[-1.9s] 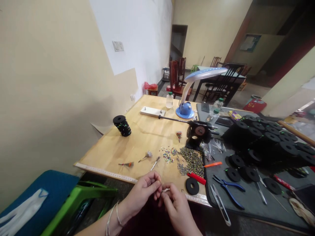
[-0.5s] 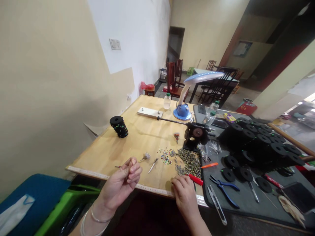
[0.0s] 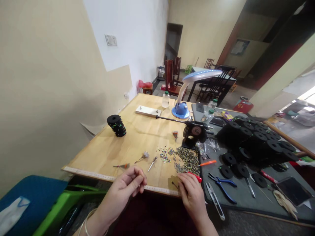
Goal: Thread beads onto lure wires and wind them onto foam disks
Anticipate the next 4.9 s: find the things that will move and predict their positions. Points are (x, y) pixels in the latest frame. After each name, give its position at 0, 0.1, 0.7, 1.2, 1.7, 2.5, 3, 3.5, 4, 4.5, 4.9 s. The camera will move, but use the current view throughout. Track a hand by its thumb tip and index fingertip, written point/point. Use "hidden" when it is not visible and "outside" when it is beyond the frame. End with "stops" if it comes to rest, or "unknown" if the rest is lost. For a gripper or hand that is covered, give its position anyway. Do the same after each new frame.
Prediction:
white-handled bead threader: (152, 164) (152, 164) (152, 164) (156, 161) (159, 195) (160, 200) (160, 211) (157, 216) stops
left hand: (144, 176)/(142, 181) (148, 184)/(147, 190) (157, 188)/(155, 195) (158, 163)/(159, 158) (164, 189)/(160, 190) (162, 200)/(159, 203) (166, 202)/(161, 205) (161, 205)/(158, 210) (161, 205)/(157, 210) (162, 207)/(157, 212) (164, 208)/(159, 213)
right hand: (182, 183)/(177, 177) (185, 184)/(180, 177) (155, 197)/(157, 206) (173, 189)/(171, 196) (174, 189)/(172, 196) (163, 196)/(163, 204) (165, 198)/(164, 206) (163, 205)/(163, 216) (160, 207)/(161, 219) (162, 204)/(162, 213) (165, 201)/(165, 210)

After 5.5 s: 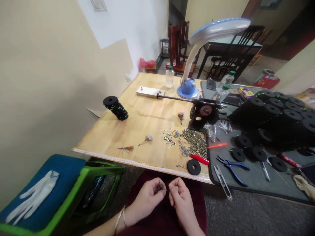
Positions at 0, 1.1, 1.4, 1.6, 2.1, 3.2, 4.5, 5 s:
white-handled bead threader: (160, 189) (147, 188) (153, 191) (151, 187) (153, 185) (161, 193) stops
left hand: (165, 192)/(165, 193) (157, 184)/(159, 184) (167, 184)/(166, 188) (166, 181)/(163, 187) (164, 184)/(163, 188) (167, 187)/(161, 191) (165, 183)/(162, 186) (165, 183)/(162, 186)
right hand: (170, 182)/(171, 190) (173, 189)/(174, 193) (170, 190)/(171, 195) (170, 189)/(169, 191) (163, 186)/(164, 188) (165, 182)/(167, 187) (166, 185)/(170, 193) (165, 185)/(168, 193)

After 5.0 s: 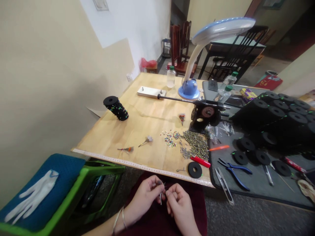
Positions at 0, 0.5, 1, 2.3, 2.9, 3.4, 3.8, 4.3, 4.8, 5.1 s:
white-handled bead threader: (160, 194) (161, 191) (161, 193) (153, 183) (150, 166) (148, 154) stops
gray-tufted bead threader: (148, 140) (148, 140) (148, 140) (148, 140) (148, 140) (148, 140) (148, 140) (148, 140) (153, 140) (163, 174)
left hand: (165, 186)/(162, 189) (168, 189)/(163, 194) (166, 185)/(163, 190) (162, 182)/(165, 184) (154, 159)/(158, 153) (171, 170)/(167, 174) (168, 171)/(167, 176) (159, 160)/(159, 164) (152, 145)/(154, 139) (167, 180)/(165, 175)
right hand: (165, 188)/(168, 197) (167, 185)/(166, 188) (172, 182)/(172, 191) (168, 197)/(170, 202) (177, 179)/(176, 185) (174, 180)/(175, 186) (182, 173)/(182, 159) (167, 172)/(169, 178) (177, 171)/(175, 176) (175, 178)/(173, 183)

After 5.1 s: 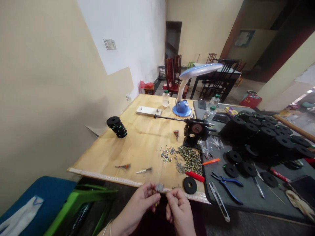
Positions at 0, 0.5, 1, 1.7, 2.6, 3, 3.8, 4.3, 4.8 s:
gray-tufted bead threader: (159, 189) (159, 197) (160, 198) (155, 198) (152, 201) (153, 203) (154, 206) stops
left hand: (162, 195)/(160, 190) (163, 202)/(158, 202) (165, 202)/(158, 203) (163, 203)/(159, 205) (159, 204)/(155, 207) (157, 206)/(156, 208) (157, 207)/(156, 213) (158, 210)/(157, 214) (163, 209)/(159, 214)
right hand: (169, 192)/(168, 200) (166, 196)/(165, 203) (164, 197)/(165, 203) (167, 200)/(167, 207) (165, 208)/(167, 217) (164, 208)/(167, 217) (164, 206)/(165, 214) (163, 203)/(163, 211) (168, 199)/(168, 206)

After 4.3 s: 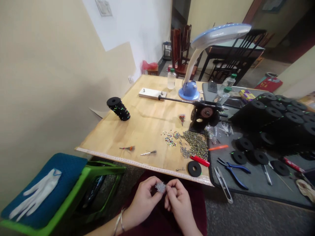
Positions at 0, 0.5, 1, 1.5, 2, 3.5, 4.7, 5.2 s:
gray-tufted bead threader: (160, 187) (161, 187) (158, 185) (150, 188) (136, 167) (152, 137) stops
silver thread snips: (223, 185) (223, 185) (223, 185) (223, 185) (223, 185) (223, 185) (226, 180) (206, 195)
left hand: (163, 189)/(162, 193) (167, 189)/(163, 193) (166, 187)/(163, 192) (161, 188)/(159, 193) (143, 173)/(142, 175) (152, 138)/(154, 136) (190, 176)/(184, 179) (191, 184)/(184, 187)
right hand: (167, 184)/(168, 190) (173, 180)/(172, 186) (171, 182)/(170, 187) (161, 189)/(162, 195) (170, 171)/(170, 176) (177, 154)/(178, 156) (227, 183)/(226, 186) (206, 189)/(197, 187)

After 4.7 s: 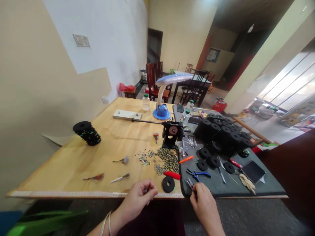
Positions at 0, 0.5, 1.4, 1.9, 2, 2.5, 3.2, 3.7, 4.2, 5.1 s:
silver thread snips: (192, 187) (175, 206) (168, 202) (169, 200) (169, 200) (170, 202) (190, 183) (187, 184) stops
left hand: (159, 189)/(155, 196) (160, 197)/(155, 204) (160, 202)/(154, 208) (161, 202)/(155, 209) (161, 202)/(155, 208) (162, 203)/(155, 209) (154, 191)/(151, 198) (135, 186)/(135, 192) (121, 183)/(124, 185) (99, 210)/(103, 209)
right hand: (193, 189)/(192, 193) (175, 199)/(169, 201) (167, 201)/(163, 203) (167, 200)/(163, 204) (167, 200)/(163, 202) (169, 201)/(165, 210) (188, 183)/(191, 177) (134, 191)/(133, 186) (128, 180)/(129, 180) (122, 193)/(122, 200)

